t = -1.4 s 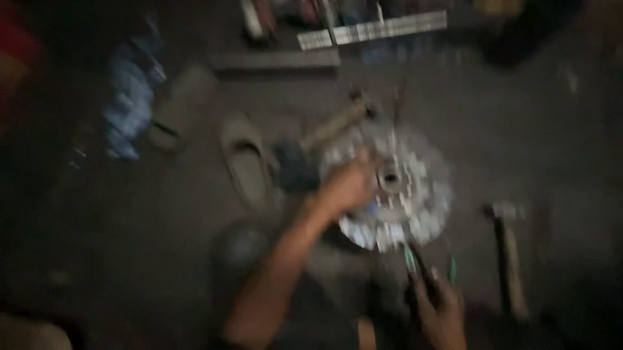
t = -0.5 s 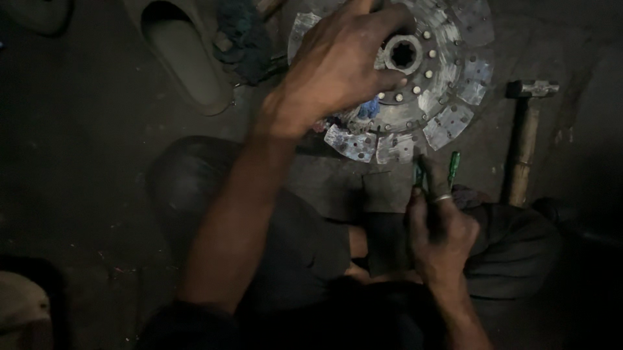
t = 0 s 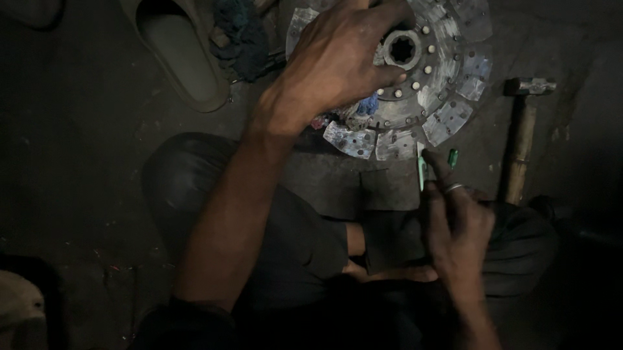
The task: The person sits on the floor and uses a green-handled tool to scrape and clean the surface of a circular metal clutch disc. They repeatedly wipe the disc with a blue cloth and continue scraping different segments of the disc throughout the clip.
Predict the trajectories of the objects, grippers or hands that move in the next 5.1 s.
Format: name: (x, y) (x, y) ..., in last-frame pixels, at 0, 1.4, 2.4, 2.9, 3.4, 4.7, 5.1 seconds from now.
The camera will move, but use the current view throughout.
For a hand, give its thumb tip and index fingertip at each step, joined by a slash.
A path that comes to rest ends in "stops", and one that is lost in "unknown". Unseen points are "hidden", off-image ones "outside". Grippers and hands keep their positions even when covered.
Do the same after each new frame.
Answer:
green utility knife: (422, 171) (434, 177) (432, 169) (436, 173) (437, 167) stops
right hand: (432, 189)/(433, 153) (438, 193)/(441, 183) (450, 192)/(451, 181) (447, 181)/(440, 156) (447, 181)/(441, 163) (454, 187)/(443, 161) (460, 192)/(441, 156)

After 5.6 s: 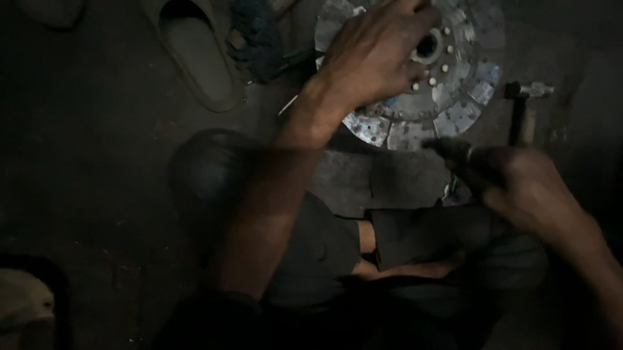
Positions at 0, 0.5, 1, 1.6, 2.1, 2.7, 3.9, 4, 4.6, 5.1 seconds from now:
green utility knife: (452, 161) (457, 144) (456, 145) (457, 140) (449, 132) (449, 142) (452, 128) (449, 131) (455, 126) (452, 131)
left hand: (427, 61)/(437, 16) (423, 66)/(433, 17) (426, 63)/(436, 15) (425, 63)/(434, 18) (430, 72)/(436, 18) (429, 66)/(431, 23) (428, 63)/(433, 15) (424, 65)/(431, 15) (424, 59)/(426, 24) (422, 57)/(428, 25)
right hand: (467, 176)/(467, 162) (470, 159)/(462, 136) (461, 157)/(477, 160) (467, 152)/(473, 151) (458, 149)/(460, 135) (460, 155)/(460, 137) (464, 146)/(461, 124) (462, 146)/(467, 136) (463, 144)/(464, 136) (465, 145)/(472, 144)

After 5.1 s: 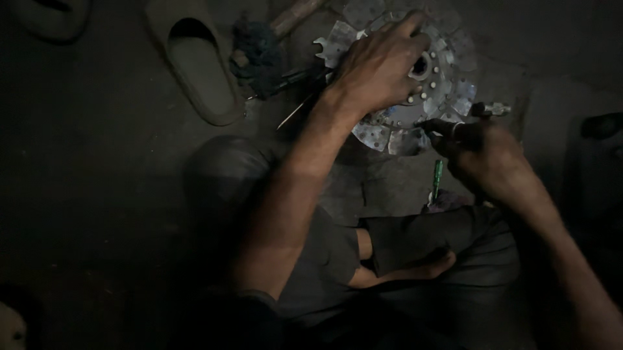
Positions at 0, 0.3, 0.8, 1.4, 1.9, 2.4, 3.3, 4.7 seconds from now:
green utility knife: (439, 137) (440, 135) (439, 134) (448, 131) (430, 133) (428, 140) (423, 140) (430, 133)
left hand: (412, 74)/(417, 48) (414, 74)/(417, 47) (416, 75)/(421, 40) (416, 78)/(417, 43) (414, 76)/(421, 39) (415, 79)/(419, 42) (416, 79)/(419, 41) (419, 82)/(424, 36)
right hand: (452, 149)/(456, 149) (459, 151)/(451, 143) (460, 149)/(453, 145) (439, 143)/(452, 116) (443, 163)/(435, 123) (440, 170)/(434, 142) (428, 164)/(432, 120) (433, 151)/(435, 119)

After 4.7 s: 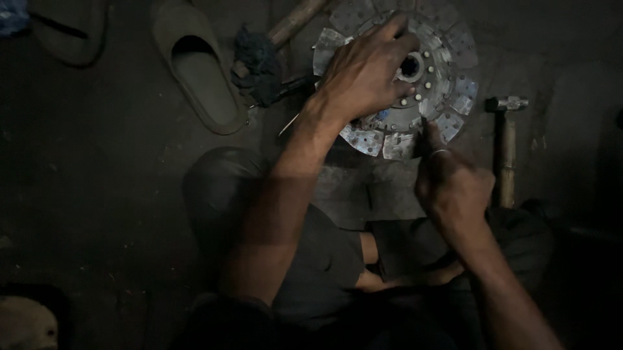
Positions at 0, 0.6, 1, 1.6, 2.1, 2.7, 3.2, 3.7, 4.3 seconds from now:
round metal clutch disc: (402, 71) (399, 72) (400, 70) (398, 70) (401, 71) (438, 89) stops
green utility knife: (424, 140) (421, 143) (420, 140) (421, 139) (420, 148) (475, 207) (511, 245) (511, 238) (530, 249)
blue and grey wiping cloth: (375, 119) (373, 119) (374, 118) (370, 117) (370, 118) (399, 146) (423, 169) (462, 134) (501, 45)
left hand: (411, 89)/(413, 42) (408, 90)/(409, 48) (409, 89)/(410, 43) (407, 92)/(408, 43) (406, 93)/(409, 42) (424, 131)/(433, 91) (445, 155)/(432, 132) (447, 140)/(445, 92) (496, 22)/(484, 6)
right hand: (429, 159)/(428, 127) (424, 163)/(424, 124) (424, 161)/(427, 140) (421, 160)/(427, 162) (421, 161)/(423, 131) (480, 205)/(476, 202) (516, 234)/(508, 216) (521, 227)/(510, 207) (547, 239)/(530, 223)

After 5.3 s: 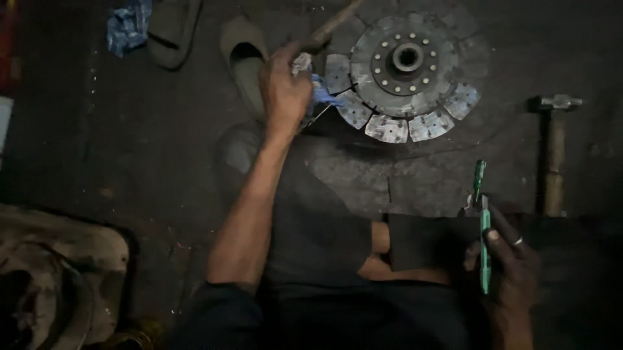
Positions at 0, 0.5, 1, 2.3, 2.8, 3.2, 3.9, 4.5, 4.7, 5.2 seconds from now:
round metal clutch disc: (406, 62) (406, 62) (413, 68) (405, 48) (382, 46) (389, 48) (397, 49) (397, 51) (402, 48) (404, 51)
green utility knife: (485, 245) (468, 250) (454, 241) hidden (417, 115) (420, 109) (429, 106) (427, 109) (429, 105) (439, 112)
blue and grey wiping cloth: (317, 91) (297, 71) (332, 111) (327, 64) (333, 78) (338, 80) (342, 80) (341, 81) (346, 77) (347, 82)
left hand: (305, 66)/(304, 41) (283, 32)/(276, 20) (346, 76)/(335, 73) outside (341, 22)/(333, 4) (342, 27)/(338, 5) (347, 30)/(343, 13) stops
right hand: (490, 233)/(487, 208) (470, 238)/(468, 218) (455, 233)/(455, 209) (494, 145)/(495, 134) (421, 119)/(424, 99) (420, 110)/(428, 92) (435, 112)/(431, 97) (434, 111)/(438, 109) (434, 106)/(434, 91) (443, 112)/(448, 106)

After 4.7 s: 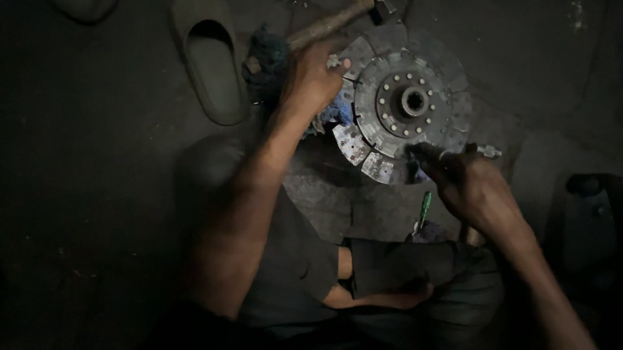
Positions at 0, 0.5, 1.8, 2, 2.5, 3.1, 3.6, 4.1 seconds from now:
green utility knife: (424, 165) (427, 170) (422, 156) (426, 165) (416, 176) (418, 164) (421, 158) (420, 156)
blue and grey wiping cloth: (333, 113) (332, 117) (323, 113) (328, 114) (328, 120) (324, 120) (320, 118) (317, 115)
left hand: (345, 63)/(339, 41) (345, 64)/(339, 41) (342, 65)/(337, 47) (342, 66)/(332, 50) (343, 66)/(324, 57) (343, 69)/(327, 64) (342, 71)/(330, 65) (339, 69)/(325, 63)
right hand: (433, 169)/(428, 151) (434, 173)/(432, 164) (431, 174)/(429, 164) (431, 176)/(431, 169) (424, 171)/(430, 159) (429, 175)/(426, 164) (423, 172)/(427, 136) (421, 175)/(426, 137)

